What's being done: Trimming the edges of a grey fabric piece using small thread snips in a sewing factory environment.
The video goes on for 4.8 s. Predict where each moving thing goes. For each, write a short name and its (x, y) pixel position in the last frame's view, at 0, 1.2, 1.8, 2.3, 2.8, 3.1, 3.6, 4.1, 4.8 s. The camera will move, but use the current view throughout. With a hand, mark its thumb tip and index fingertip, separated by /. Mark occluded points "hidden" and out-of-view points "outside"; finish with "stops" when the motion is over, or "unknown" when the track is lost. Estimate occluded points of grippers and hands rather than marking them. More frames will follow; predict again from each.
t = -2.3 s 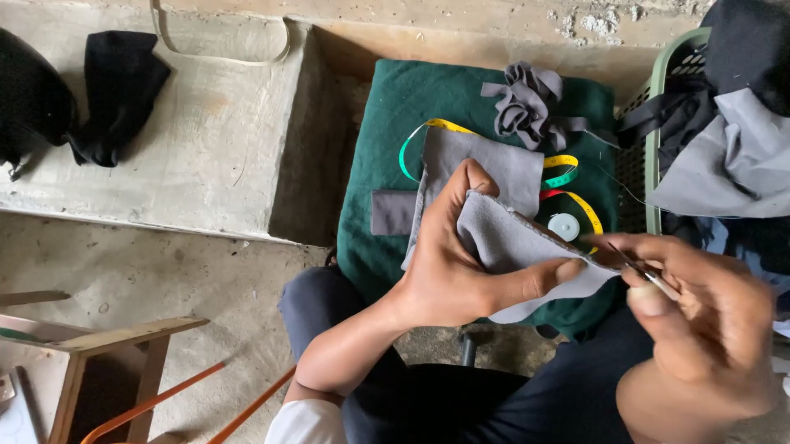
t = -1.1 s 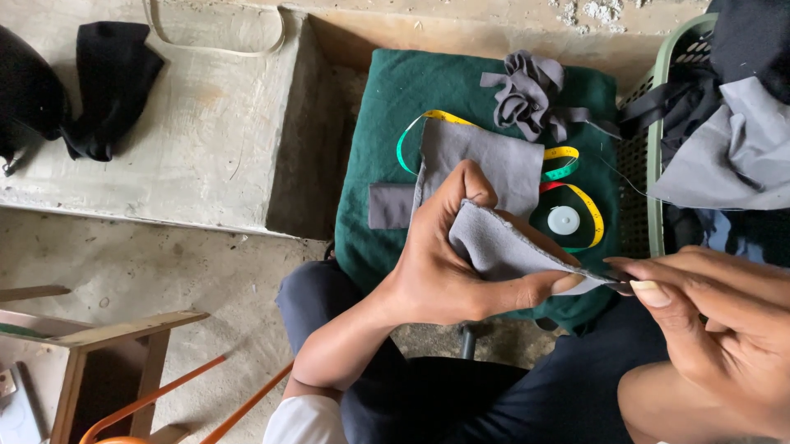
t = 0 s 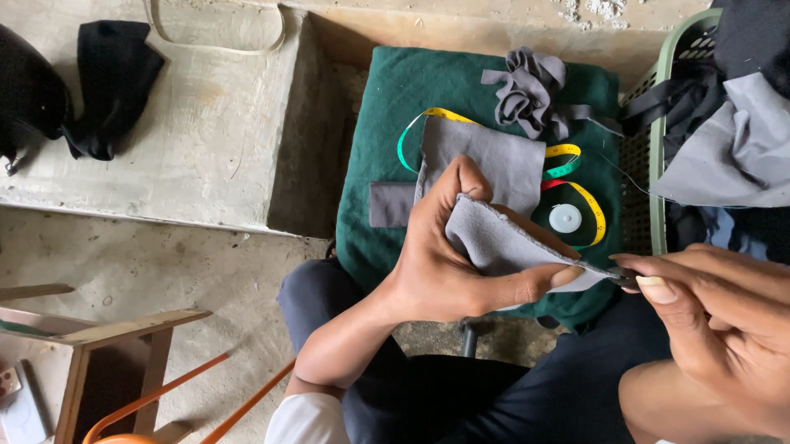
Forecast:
small thread snips: (626, 279) (626, 277) (619, 278) (629, 279) (623, 278) (624, 278) (616, 276) (610, 276) (607, 272)
right hand: (650, 285)/(619, 258) (652, 278)/(619, 256) (643, 280)/(617, 264) (654, 275)/(620, 254) (647, 279)/(618, 263) (642, 280)/(620, 267) (643, 271)/(613, 255) (635, 276)/(621, 267) (637, 268)/(612, 253)

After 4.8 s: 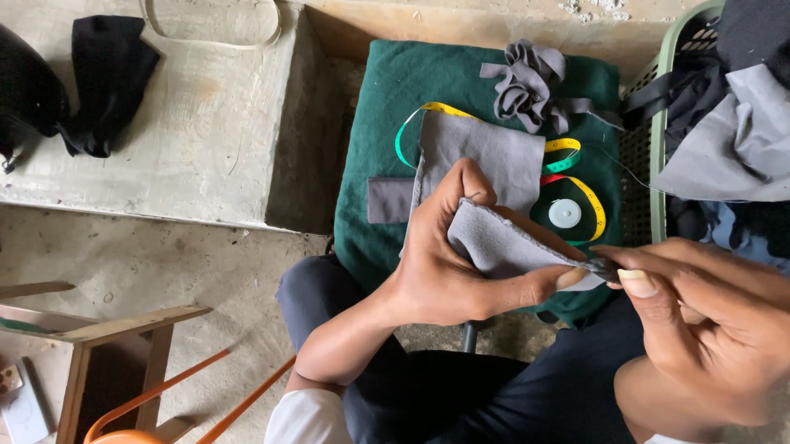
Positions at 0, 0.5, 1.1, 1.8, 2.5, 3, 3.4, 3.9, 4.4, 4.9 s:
small thread snips: (606, 270) (602, 272) (602, 271) (598, 271) (598, 270) (596, 271) (594, 268) (593, 265) stops
left hand: (569, 284)/(477, 222) (571, 287)/(481, 223) (569, 287)/(482, 223) (569, 289)/(482, 222) (568, 289)/(481, 223) (573, 287)/(490, 225) (574, 288)/(490, 224) (576, 284)/(493, 228) stops
right hand: (636, 266)/(611, 250) (634, 266)/(618, 268) (633, 266)/(607, 249) (629, 269)/(606, 253) (628, 262)/(610, 262) (619, 263)/(615, 266) (621, 263)/(615, 269) (622, 260)/(605, 257) (615, 255)/(602, 255) (613, 259)/(594, 251)

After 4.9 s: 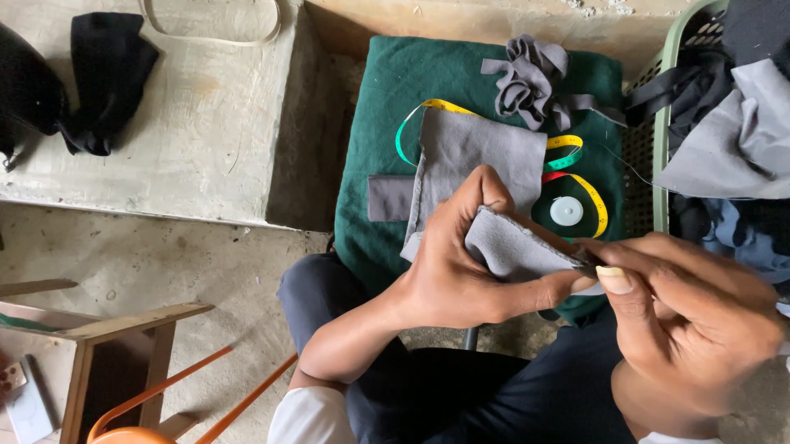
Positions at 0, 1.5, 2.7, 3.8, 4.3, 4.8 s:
grey fabric piece: (520, 254) (524, 255) (522, 241) (534, 226) (527, 250) (524, 253)
small thread snips: (589, 264) (583, 261) (653, 263) (687, 234) (607, 264) (597, 265)
left hand: (582, 286)/(499, 232) (577, 280)/(501, 233) (576, 273)/(489, 217) (557, 240)/(469, 225) (570, 277)/(485, 241) (567, 282)/(485, 243)
right hand: (615, 260)/(596, 250) (606, 256)/(598, 256) (586, 268)/(600, 253) (688, 260)/(642, 205) (630, 269)/(611, 237) (621, 265)/(605, 242)

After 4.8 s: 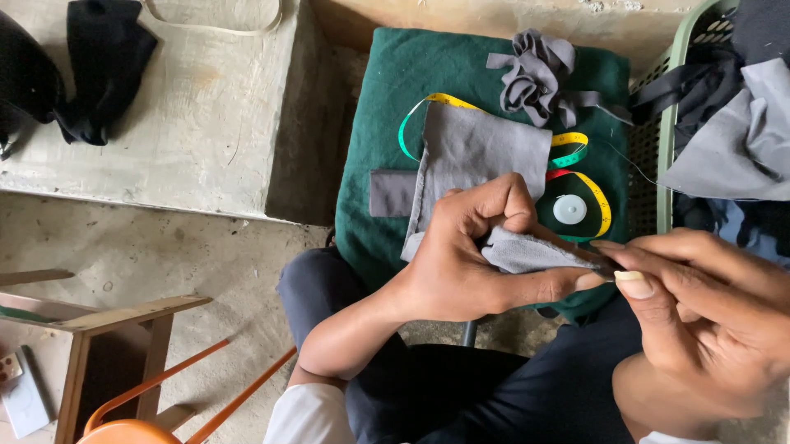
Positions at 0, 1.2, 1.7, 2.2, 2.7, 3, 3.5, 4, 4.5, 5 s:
small thread snips: (607, 268) (607, 270) (609, 267) (599, 264) (599, 264) (594, 265) (593, 261) (590, 261) (597, 258) (589, 255)
right hand: (633, 268)/(616, 244) (632, 272)/(620, 251) (632, 266)/(617, 242) (629, 263)/(617, 248) (624, 259)/(608, 239) (623, 262)/(609, 242) (626, 255)/(607, 245) (617, 257)/(604, 239) (622, 254)/(604, 230) (611, 250)/(600, 241)

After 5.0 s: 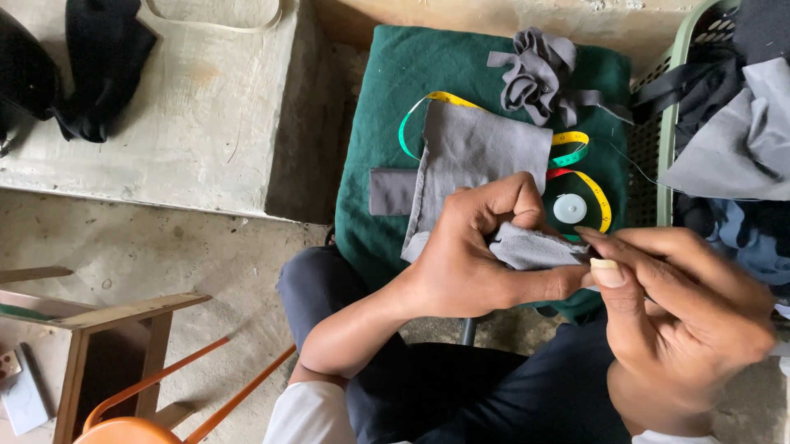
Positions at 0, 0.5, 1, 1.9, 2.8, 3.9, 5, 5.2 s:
grey fabric piece: (538, 250) (541, 255) (540, 254) (542, 256) (542, 256) (542, 256) (555, 251) (548, 249)
small thread snips: (590, 254) (587, 256) (583, 252) (584, 256) (587, 259) (597, 258) (694, 247) (641, 266)
left hand: (582, 275)/(503, 239) (592, 280)/(503, 242) (588, 277)/(507, 241) (590, 279)/(512, 244) (590, 281)/(512, 245) (593, 284)/(510, 243) (592, 276)/(514, 234) (582, 275)/(523, 237)
right hand: (611, 249)/(601, 241) (615, 248)/(600, 251) (611, 250)/(591, 235) (611, 247)/(588, 241) (612, 253)/(590, 246) (623, 251)/(600, 238) (648, 212)/(632, 241) (570, 256)/(584, 236)

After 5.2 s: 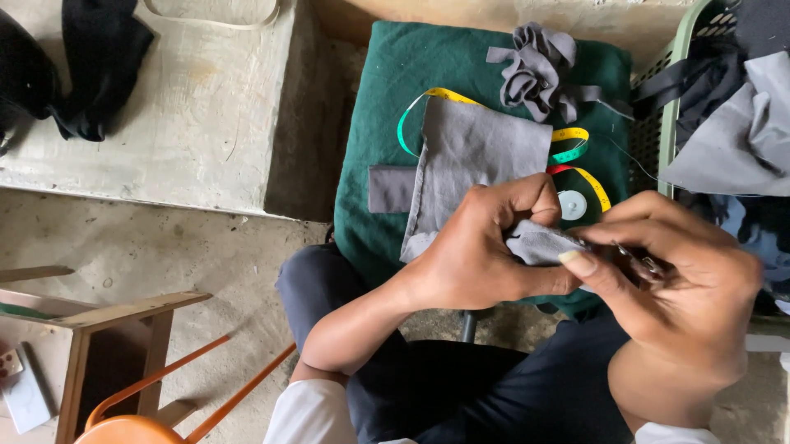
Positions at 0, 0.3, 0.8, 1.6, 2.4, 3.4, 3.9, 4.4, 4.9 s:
grey fabric piece: (548, 247) (556, 253) (555, 253) (542, 255) (539, 255) (567, 248) (567, 243) (562, 247) (541, 269)
small thread snips: (642, 264) (677, 257) (662, 257) (603, 267) (598, 266) (700, 297) (693, 286) (684, 273) (597, 280)
left hand: (582, 273)/(523, 235) (595, 276)/(517, 234) (593, 279)/(523, 238) (581, 275)/(505, 239) (583, 284)/(497, 234) (583, 277)/(495, 223) (583, 264)/(487, 223) (570, 266)/(487, 234) (571, 287)/(501, 253)
right hand: (570, 253)/(584, 233) (620, 224)/(618, 242) (605, 228)/(610, 243) (633, 279)/(619, 240) (630, 278)/(620, 248) (643, 271)/(645, 263) (633, 261)/(642, 264) (696, 298)/(632, 229) (619, 286)/(604, 238)

